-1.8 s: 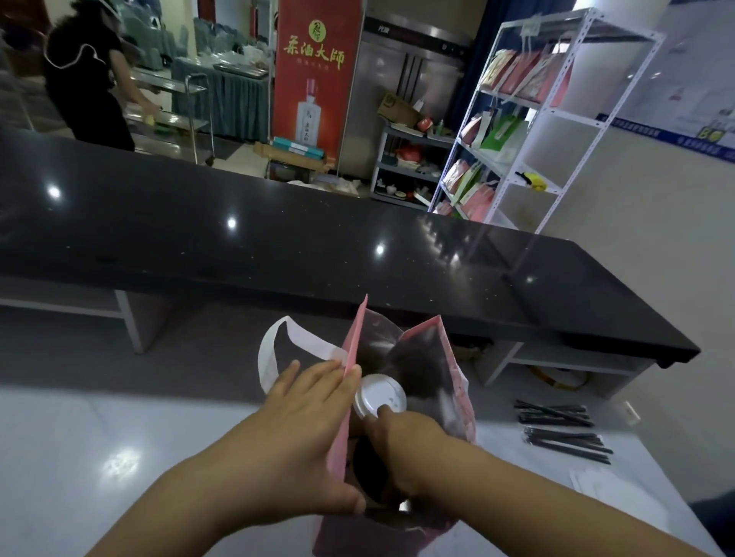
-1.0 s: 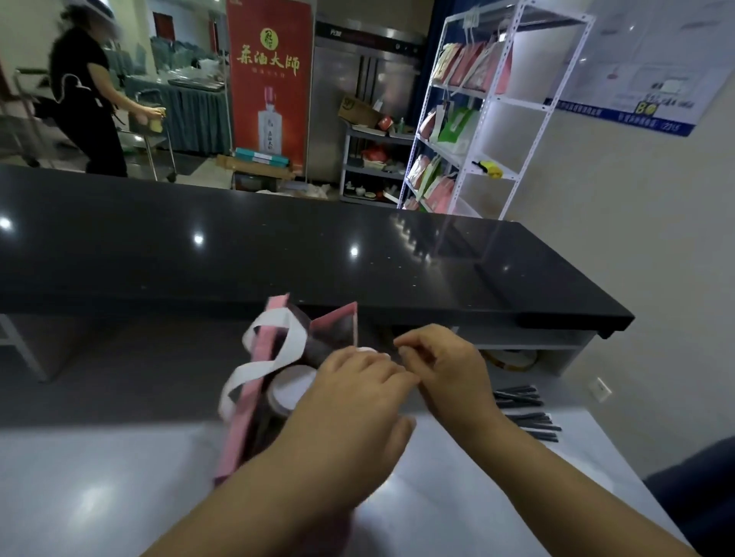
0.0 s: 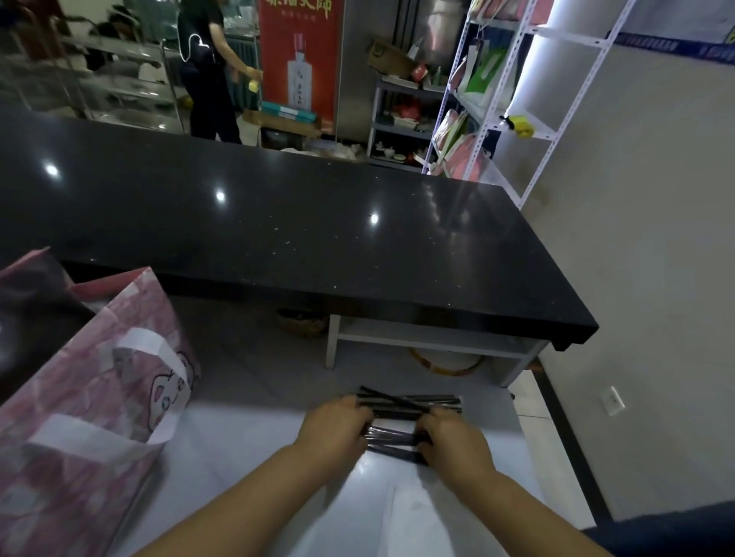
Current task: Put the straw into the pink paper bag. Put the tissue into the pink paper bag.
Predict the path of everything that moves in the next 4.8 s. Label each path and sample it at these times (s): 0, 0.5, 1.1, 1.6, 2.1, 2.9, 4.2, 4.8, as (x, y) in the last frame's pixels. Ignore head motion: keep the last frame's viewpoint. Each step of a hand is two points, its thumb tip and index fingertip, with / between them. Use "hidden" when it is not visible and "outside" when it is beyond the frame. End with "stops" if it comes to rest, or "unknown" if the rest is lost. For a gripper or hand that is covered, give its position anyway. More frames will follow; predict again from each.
pink paper bag with white handles: (86, 408) (86, 408) (86, 408) (85, 437) (88, 430) (100, 441) (102, 409) (102, 409)
black wrapped straw: hidden (381, 417) (256, 382) outside outside hidden hidden hidden
white tissue: (431, 523) (431, 523) (431, 523) hidden hidden hidden outside outside
left hand: (363, 431)/(369, 419) (358, 401)/(362, 403) (277, 363)/(266, 334) outside outside outside outside outside
right hand: (419, 436)/(414, 425) (413, 415)/(404, 407) (310, 397)/(308, 416) (23, 343)/(13, 341) outside (16, 298)/(22, 313) outside outside

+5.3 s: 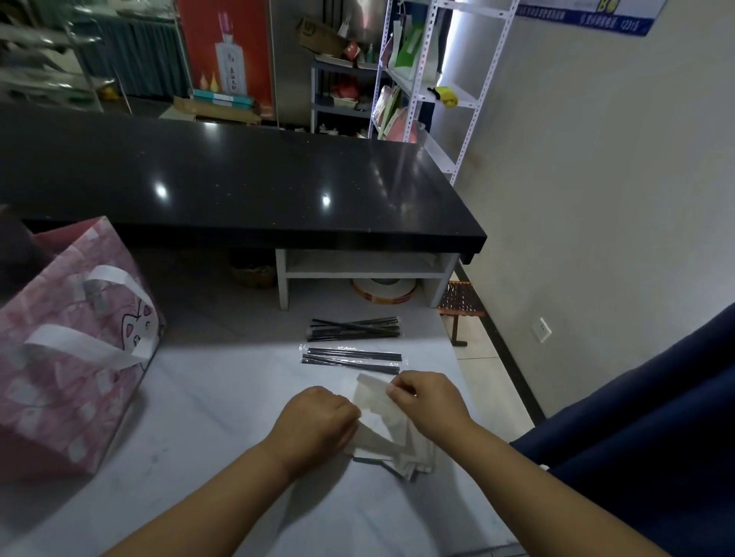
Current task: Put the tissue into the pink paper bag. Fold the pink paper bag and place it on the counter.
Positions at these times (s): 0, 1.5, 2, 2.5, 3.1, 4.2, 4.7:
pink paper bag with white handles: (71, 350) (71, 350) (48, 368) (58, 372) (72, 378) (84, 355) (82, 350)
white tissue: (378, 411) outside outside outside hidden hidden hidden
left hand: (351, 420)/(344, 429) outside outside outside outside outside outside
right hand: (387, 386)/(386, 393) outside outside outside outside (6, 299)/outside (22, 277)/outside

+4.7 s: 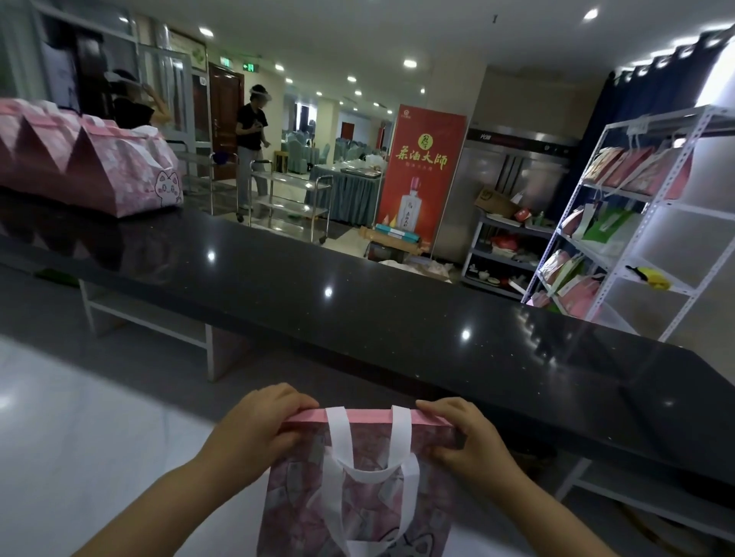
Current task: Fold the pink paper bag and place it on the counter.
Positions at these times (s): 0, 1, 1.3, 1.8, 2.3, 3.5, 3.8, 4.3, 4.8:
pink paper bag with white handles: (362, 488) (356, 502) (355, 501) (359, 517) (352, 519) outside outside outside outside
left hand: (312, 429)/(323, 408) (306, 431)/(304, 427) (316, 417)/(306, 417) (351, 457)/(340, 446) (348, 448)/(326, 451) outside outside outside outside
right hand: (427, 446)/(416, 402) (419, 448)/(419, 447) (420, 432)/(411, 427) (368, 440)/(372, 437) (378, 434)/(401, 447) outside outside outside outside

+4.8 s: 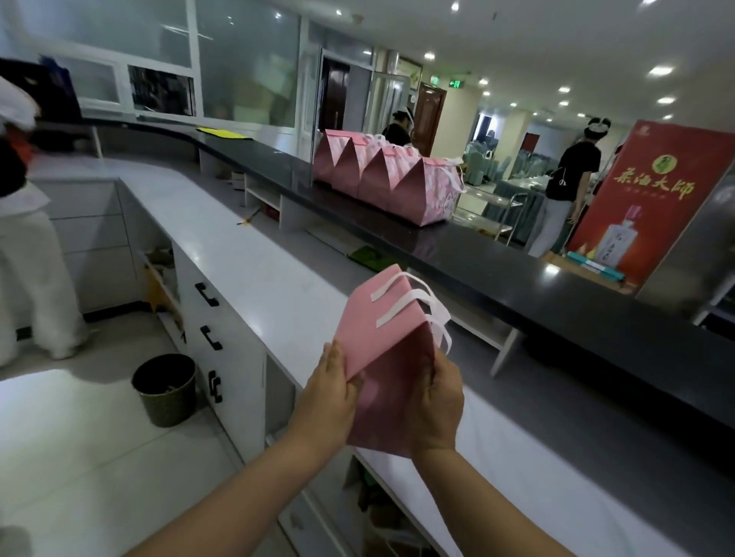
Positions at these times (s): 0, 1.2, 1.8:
pink paper bag with white handles: (388, 365) (438, 211) (449, 202)
left hand: (360, 367)/(337, 329) (420, 211)/(415, 208) (427, 197)/(423, 198)
right hand: (428, 353)/(415, 336) (460, 211)/(465, 198) (464, 217)/(469, 230)

